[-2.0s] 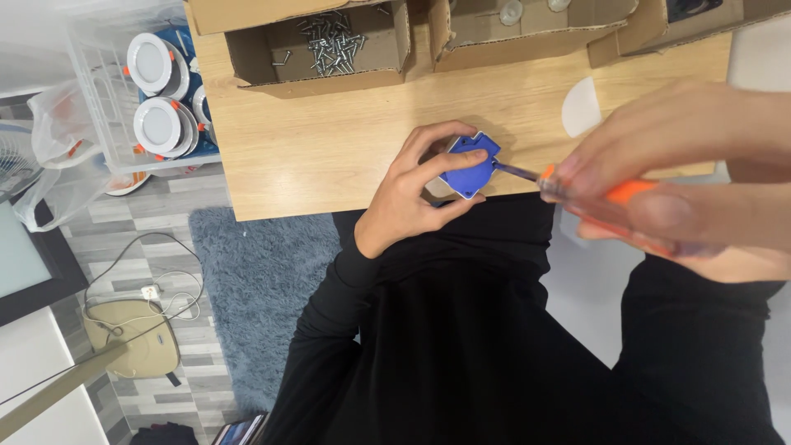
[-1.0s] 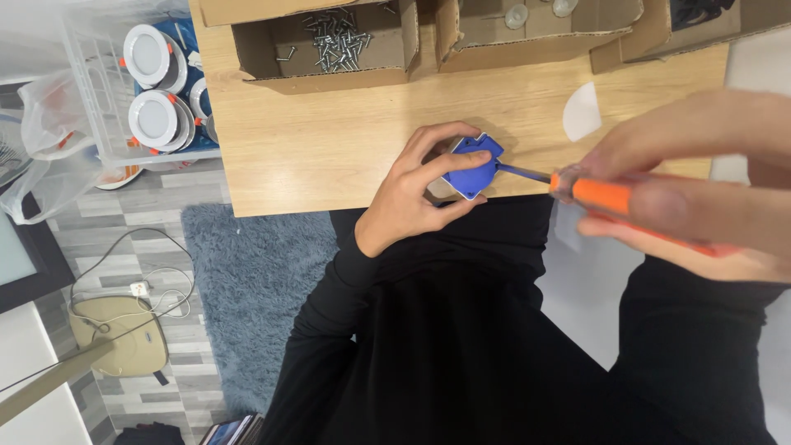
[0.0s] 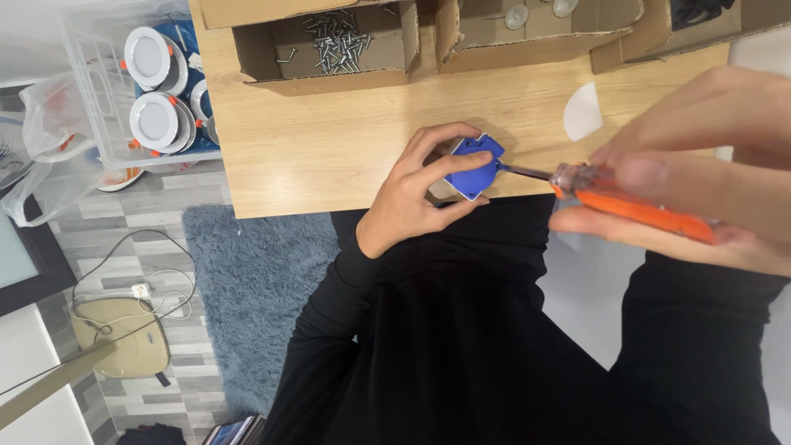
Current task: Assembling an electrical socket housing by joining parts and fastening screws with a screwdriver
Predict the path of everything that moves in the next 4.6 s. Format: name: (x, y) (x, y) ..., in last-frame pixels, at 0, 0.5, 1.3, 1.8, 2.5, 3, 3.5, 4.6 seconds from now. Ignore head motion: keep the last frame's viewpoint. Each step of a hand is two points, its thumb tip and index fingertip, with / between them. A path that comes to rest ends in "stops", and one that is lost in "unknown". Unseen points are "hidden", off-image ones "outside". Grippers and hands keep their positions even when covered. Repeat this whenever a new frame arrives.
small silver screw: (499, 166) (499, 165) (503, 160) (493, 154) (483, 129) (477, 129) (478, 133) hidden
small silver screw: hidden hidden hidden hidden hidden (348, 25) (380, 114) (402, 143)
left hand: (484, 203)/(490, 160) (485, 202)/(490, 159) (499, 206)/(491, 156) (502, 204)/(491, 154) (482, 181)/(483, 142) (469, 185)/(441, 136) (396, 134)/(372, 102) (405, 154)/(399, 141)
right hand: (580, 227)/(592, 173) (650, 217)/(614, 205) (610, 192)/(633, 162) unknown

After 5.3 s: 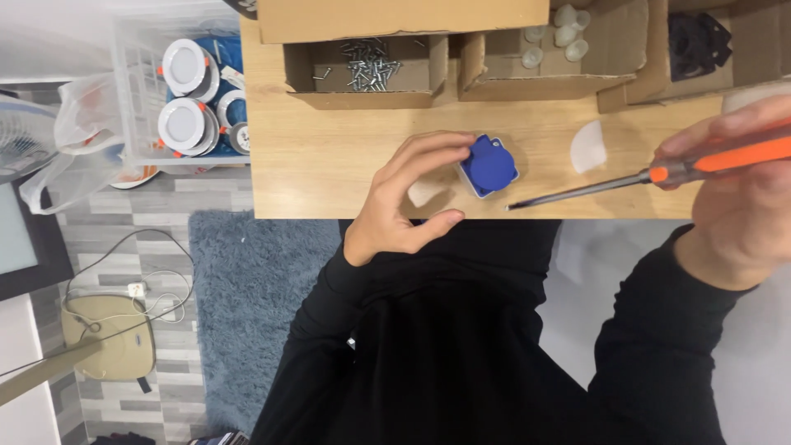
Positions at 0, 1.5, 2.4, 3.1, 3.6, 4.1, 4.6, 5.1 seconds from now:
small silver screw: (508, 208) (526, 170) stops
left hand: (465, 219)/(468, 154) (500, 203)/(504, 135) (502, 204)/(501, 143) (506, 206)/(500, 145) stops
right hand: (766, 158)/(735, 114) (681, 156)/(769, 17) (676, 173)/(743, 69) (603, 171)/(725, 52) (634, 177)/(713, 58) (565, 161)/(723, 56) (633, 187)/(709, 83) (568, 175)/(710, 81)

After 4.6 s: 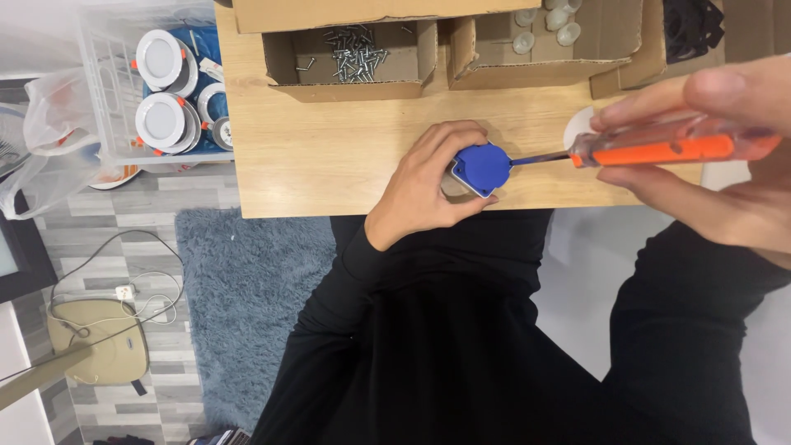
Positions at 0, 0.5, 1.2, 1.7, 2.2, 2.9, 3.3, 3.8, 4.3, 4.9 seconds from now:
small silver screw: (510, 163) (512, 162) (512, 161) (512, 161) (512, 160) (507, 160) (516, 160) (510, 158) (505, 139) (487, 127)
left hand: (493, 200)/(486, 144) (494, 200)/(484, 144) (494, 201)/(484, 143) (493, 200)/(485, 143) (493, 200)/(485, 143) (497, 199)/(483, 143) (498, 198)/(482, 143) (502, 209)/(483, 147) (480, 185)/(474, 139) (497, 191)/(461, 140)
right hand: (622, 178)/(699, 71) (558, 168)/(699, 68) (563, 134)/(684, 60) (631, 183)/(660, 131) (596, 189)/(647, 107) (625, 184)/(698, 91) (616, 157)/(638, 125) (690, 102)/(693, 59) (481, 46)/(535, 13) (537, 46)/(611, 13)

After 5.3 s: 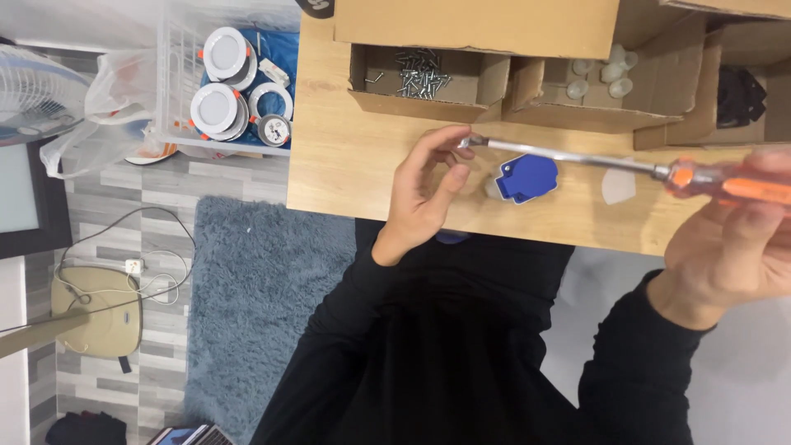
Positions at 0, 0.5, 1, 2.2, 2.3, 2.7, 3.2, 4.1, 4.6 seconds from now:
small silver screw: (507, 169) (507, 169) (507, 169) (507, 180) stops
small silver screw: (465, 143) (467, 167) (470, 174) (565, 186) (569, 183) stops
left hand: (472, 171)/(468, 126) (471, 180)/(468, 157) (471, 185)/(468, 170) (516, 218)/(541, 152) (519, 220)/(540, 154) (525, 218)/(539, 158) stops
right hand: (768, 206)/(769, 162) (761, 220)/(758, 184) (767, 218)/(755, 181) (779, 177)/(764, 120) (763, 168)/(758, 115) (702, 179)/(727, 125) (647, 197)/(779, 99) (649, 192)/(773, 96) (669, 192)/outside

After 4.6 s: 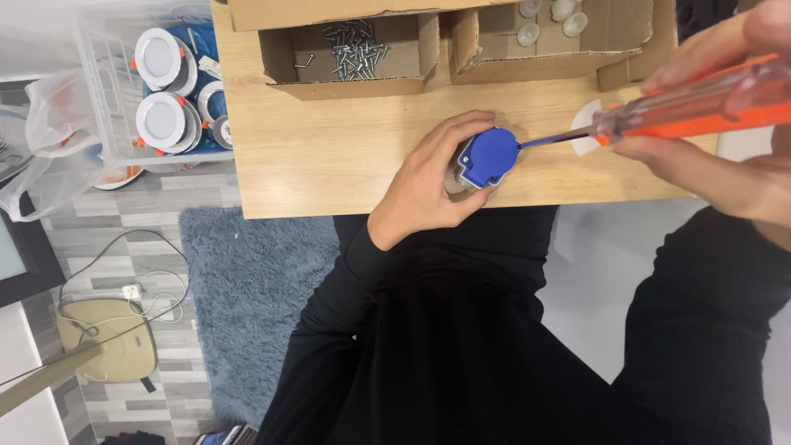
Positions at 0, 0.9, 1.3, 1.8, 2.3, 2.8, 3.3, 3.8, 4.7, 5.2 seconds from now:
small silver screw: (465, 159) (465, 159) (464, 159) (466, 160) (465, 158) (466, 159) (474, 163) (475, 166) (479, 181) (479, 181)
small silver screw: (519, 146) (519, 146) (519, 147) (520, 146) (520, 144) (518, 143) (524, 136) (525, 139) (499, 130) (499, 130)
small silver screw: hidden hidden hidden hidden hidden hidden hidden hidden (389, 53) (408, 122)
left hand: (490, 190)/(490, 126) (491, 190)/(491, 126) (490, 191)/(490, 125) (491, 191)/(491, 125) (494, 191)/(490, 125) (495, 188)/(489, 125) (510, 197)/(491, 127) (496, 192)/(491, 128) (441, 146)/(423, 118) (411, 130)/(402, 109)
right hand: (633, 140)/outside (638, 144)/(730, 30) (565, 162)/(709, 64) (646, 132)/(661, 77) (576, 119)/(725, 12) (779, 99)/(740, 40) (496, 73)/(544, 50) (463, 49)/(505, 8) (677, 86)/(773, 44) (688, 143)/(765, 97)

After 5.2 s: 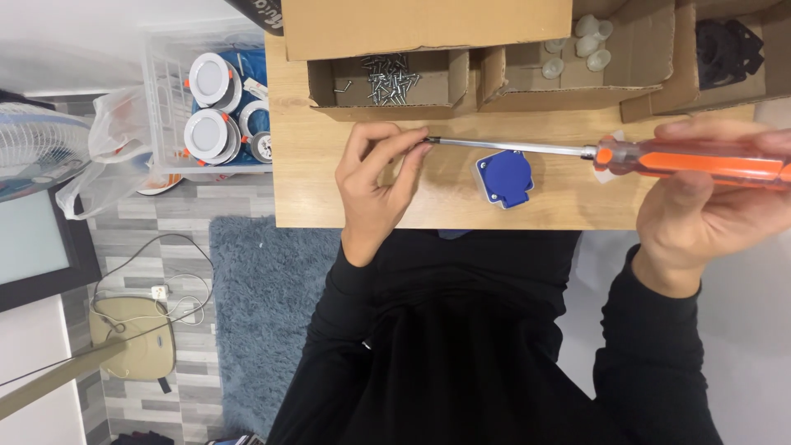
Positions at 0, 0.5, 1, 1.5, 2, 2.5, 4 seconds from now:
small silver screw: (483, 164) (483, 164) (483, 164) (483, 164) (483, 164) hidden (472, 182)
small silver screw: (428, 140) (430, 152) (432, 153) (424, 152) (472, 190) (520, 194) (525, 182)
left hand: (430, 147)/(422, 127) (425, 155)/(420, 142) (428, 160)/(420, 148) (421, 157)/(415, 146) (469, 200)/(454, 190) (502, 225)/(507, 166) (511, 214)/(501, 156)
right hand: (688, 170)/(759, 131) (721, 172)/(770, 129) (726, 167)/(769, 125) (702, 191)/(759, 158) (774, 179)/(747, 139) outside/(774, 136) (674, 189)/(647, 113)

